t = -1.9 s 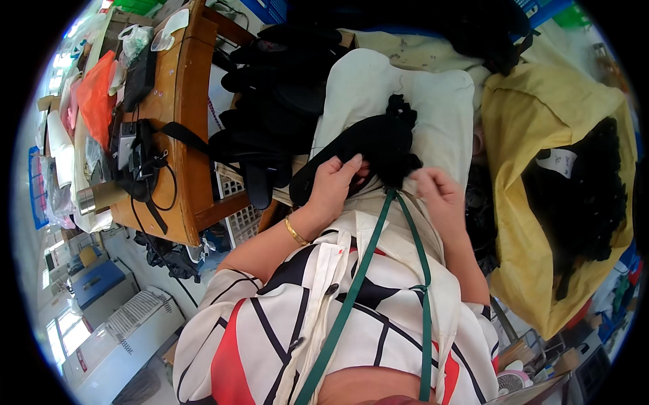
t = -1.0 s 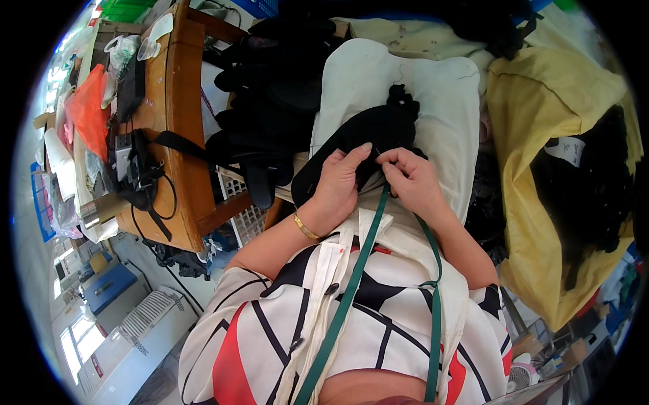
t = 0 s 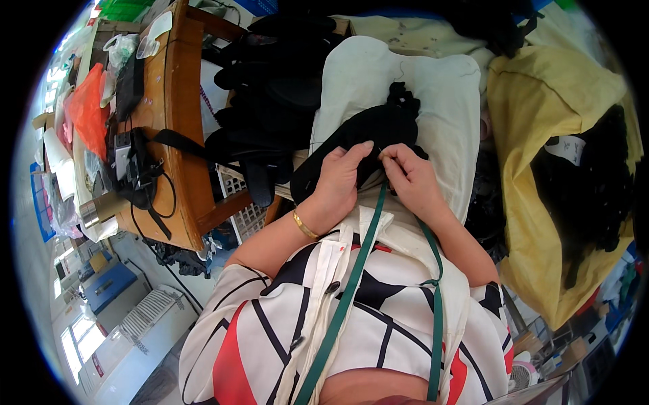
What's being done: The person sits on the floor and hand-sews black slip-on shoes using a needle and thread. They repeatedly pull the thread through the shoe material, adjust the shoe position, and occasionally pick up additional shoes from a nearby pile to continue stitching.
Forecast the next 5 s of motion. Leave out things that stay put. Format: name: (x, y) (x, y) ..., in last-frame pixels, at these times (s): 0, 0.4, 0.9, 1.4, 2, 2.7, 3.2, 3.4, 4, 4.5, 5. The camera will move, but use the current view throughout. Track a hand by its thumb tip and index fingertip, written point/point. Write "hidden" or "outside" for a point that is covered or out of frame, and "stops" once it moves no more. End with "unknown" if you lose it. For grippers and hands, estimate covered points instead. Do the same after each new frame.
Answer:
black slip-on shoe: (354, 137) (351, 140) (350, 136) (399, 144) (411, 153) (409, 153) (406, 152) (407, 152) (403, 146) stops
sewing needle with thread: (379, 149) (379, 145) (390, 132) (427, 146) (468, 164) (488, 172) (500, 177) (467, 169) (402, 168) (402, 168) (412, 180)
left hand: (368, 145)/(367, 146) (370, 143)/(369, 143) (377, 142)/(385, 148) (415, 143)/(386, 147) (406, 164)/(396, 170) (400, 161)/(391, 167) (394, 166)/(393, 160) (395, 161)/(395, 160) (390, 157)/(394, 162) (392, 159)/(396, 164) (405, 177)/(406, 170)
right hand: (387, 163)/(385, 159) (384, 156)/(388, 153) (397, 143)/(402, 142) (440, 145)/(433, 147) (477, 155)/(472, 159) (461, 158)/(458, 163) (506, 169)/(503, 168) (474, 170)/(471, 165) (413, 184)/(408, 178) (413, 184)/(409, 179) (419, 189)/(412, 184)

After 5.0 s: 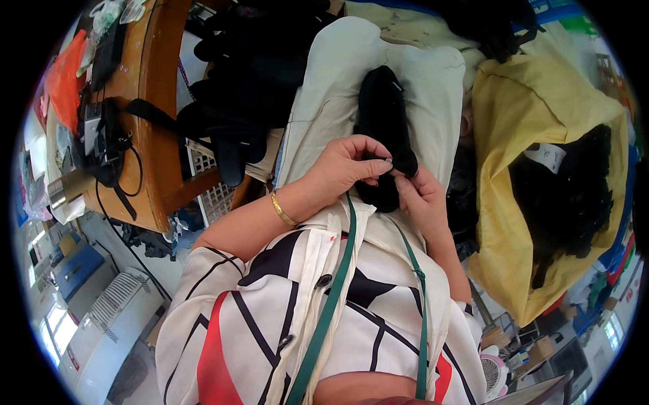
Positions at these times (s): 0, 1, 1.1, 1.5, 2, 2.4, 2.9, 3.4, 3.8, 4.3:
sewing needle with thread: (392, 168) (398, 171) (398, 171) (391, 161) (384, 138) (378, 152) (436, 187) (392, 161) (378, 160) (373, 159)
left hand: (386, 164)/(388, 157) (390, 171)/(391, 165) (389, 171)/(390, 165) (389, 171)/(390, 166) (378, 156)/(377, 152) (371, 165)/(370, 161) (367, 174)/(372, 166) (361, 175)/(371, 168) (356, 177)/(370, 169) (361, 176)/(368, 168)
right hand: (399, 178)/(392, 172) (403, 182)/(397, 171) (403, 183)/(396, 171) (397, 181)/(395, 150) (385, 152)/(383, 139) (383, 158)/(385, 155) (451, 174)/(442, 183) (408, 171)/(404, 165) (394, 168)/(389, 161) (386, 162)/(382, 158)

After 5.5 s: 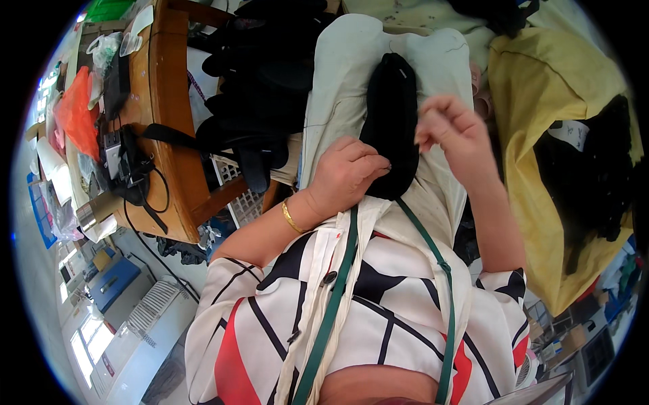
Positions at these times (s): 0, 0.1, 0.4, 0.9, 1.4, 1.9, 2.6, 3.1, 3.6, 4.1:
black slip-on shoe: (390, 125) (389, 125) (389, 123) (390, 123) (389, 124) (389, 125) (389, 117) (385, 132) (387, 127) (382, 178)
sewing needle with thread: (390, 159) (390, 159) (390, 160) (388, 163) (383, 160) (384, 162) (377, 150) (377, 135) (375, 118) (353, 117)
left hand: (381, 171)/(383, 163) (381, 172)/(383, 163) (379, 169)/(377, 159) (378, 169)/(377, 160) (373, 166)/(373, 159) (373, 170)/(373, 161) (373, 172)/(380, 161) (374, 171)/(378, 158) (375, 171)/(375, 160) (378, 156)/(374, 151)
right hand: (433, 112)/(425, 113) (419, 123)/(411, 124) (408, 170)/(404, 164) (409, 174)/(402, 166) (396, 173)/(397, 169) (392, 167)/(394, 164) (388, 151)/(391, 148) (370, 107)/(378, 117) (374, 107)/(375, 119) (356, 95)/(350, 104)

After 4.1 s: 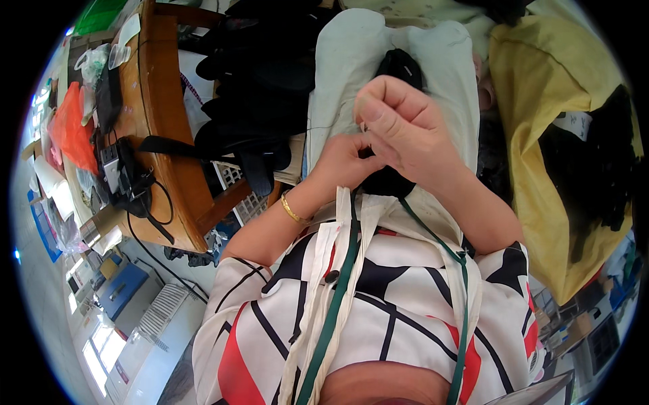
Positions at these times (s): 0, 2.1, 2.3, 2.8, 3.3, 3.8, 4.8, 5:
black slip-on shoe: (389, 178) (357, 127) (359, 130) (360, 126) (363, 123) (362, 126) stops
sewing needle with thread: (362, 126) (377, 121) (385, 137) (371, 149) (389, 122) (354, 92) (350, 94) (348, 94)
left hand: (384, 157)/(380, 151) (338, 67)/(326, 83) (345, 72)/(328, 85) (365, 98)/(330, 92) (341, 80)/(332, 85) (338, 84)/(334, 93) stops
right hand: (364, 102)/(359, 111) (377, 133)/(398, 144) (386, 147)/(404, 158) (369, 182)/(376, 175) (394, 145)/(395, 135) (366, 105)/(365, 107) (360, 104)/(363, 100) (362, 103)/(364, 99)

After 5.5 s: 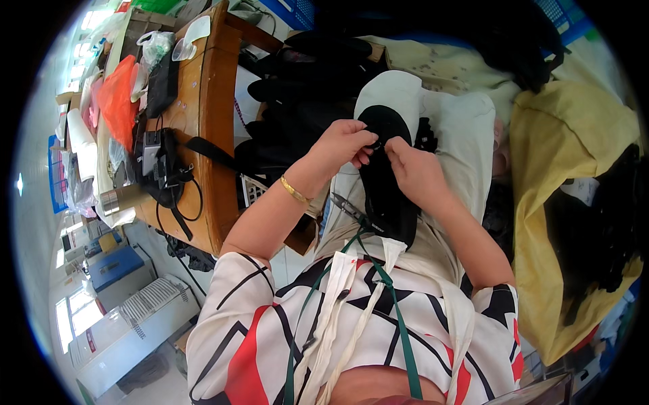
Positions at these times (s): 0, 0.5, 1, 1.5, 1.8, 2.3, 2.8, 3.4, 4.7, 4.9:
black slip-on shoe: (384, 175) (385, 178) (390, 177) (391, 176) (392, 178) (396, 176) (398, 188) (394, 210) stops
sewing needle with thread: (382, 144) (382, 139) (399, 114) (430, 138) (415, 150) (434, 145) (455, 139) (479, 193) (447, 197) (445, 188)
left hand: (375, 135)/(373, 142) (379, 137)/(376, 143) (380, 136)/(375, 144) (381, 139)/(375, 130) (381, 154)/(384, 138) (388, 141)/(390, 128) (417, 148)/(422, 137) (419, 182)/(423, 174) (411, 179)/(407, 183) (416, 185)/(404, 182)
right hand: (391, 154)/(393, 151) (387, 141)/(392, 139) (402, 108)/(397, 118) (439, 146)/(443, 143) (420, 158)/(436, 164) (437, 153)/(451, 156) (453, 130)/(446, 130) (480, 199)/(480, 189) (447, 183)/(448, 185) (445, 185)/(447, 186)

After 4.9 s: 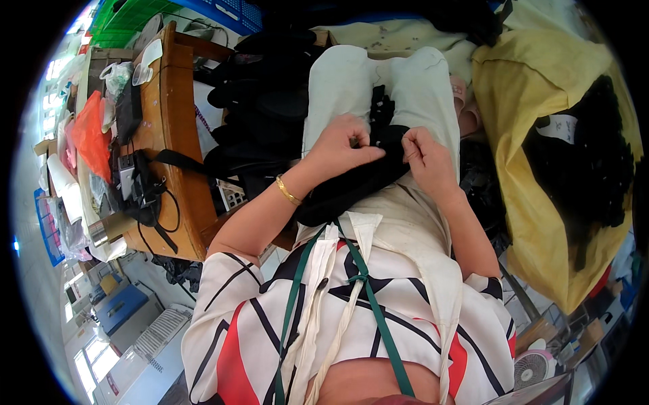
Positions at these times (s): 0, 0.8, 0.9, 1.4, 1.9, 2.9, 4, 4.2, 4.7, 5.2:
sewing needle with thread: (408, 145) (398, 187) (382, 206) (386, 148) (378, 147) (414, 130) hidden hidden hidden hidden
small dark thread snips: hidden hidden hidden hidden hidden hidden (399, 163) (401, 160) (402, 156) (421, 199)
left hand: (377, 149)/(365, 148) (385, 148)/(377, 138) (383, 161)/(374, 153) (380, 158)/(373, 156) (374, 150)/(372, 153) (386, 144)/(384, 141) (386, 138)/(384, 138) (385, 140)/(382, 142) (387, 143)/(383, 144) (387, 159)/(381, 159)
right hand: (407, 141)/(409, 142) (394, 217)/(395, 206) (383, 223)/(383, 216) (395, 150)/(395, 148) (389, 150)/(392, 147) (419, 107)/(417, 107) (403, 175)/(410, 165) (400, 165)/(408, 157) (400, 159)/(408, 155) (406, 181)/(414, 174)

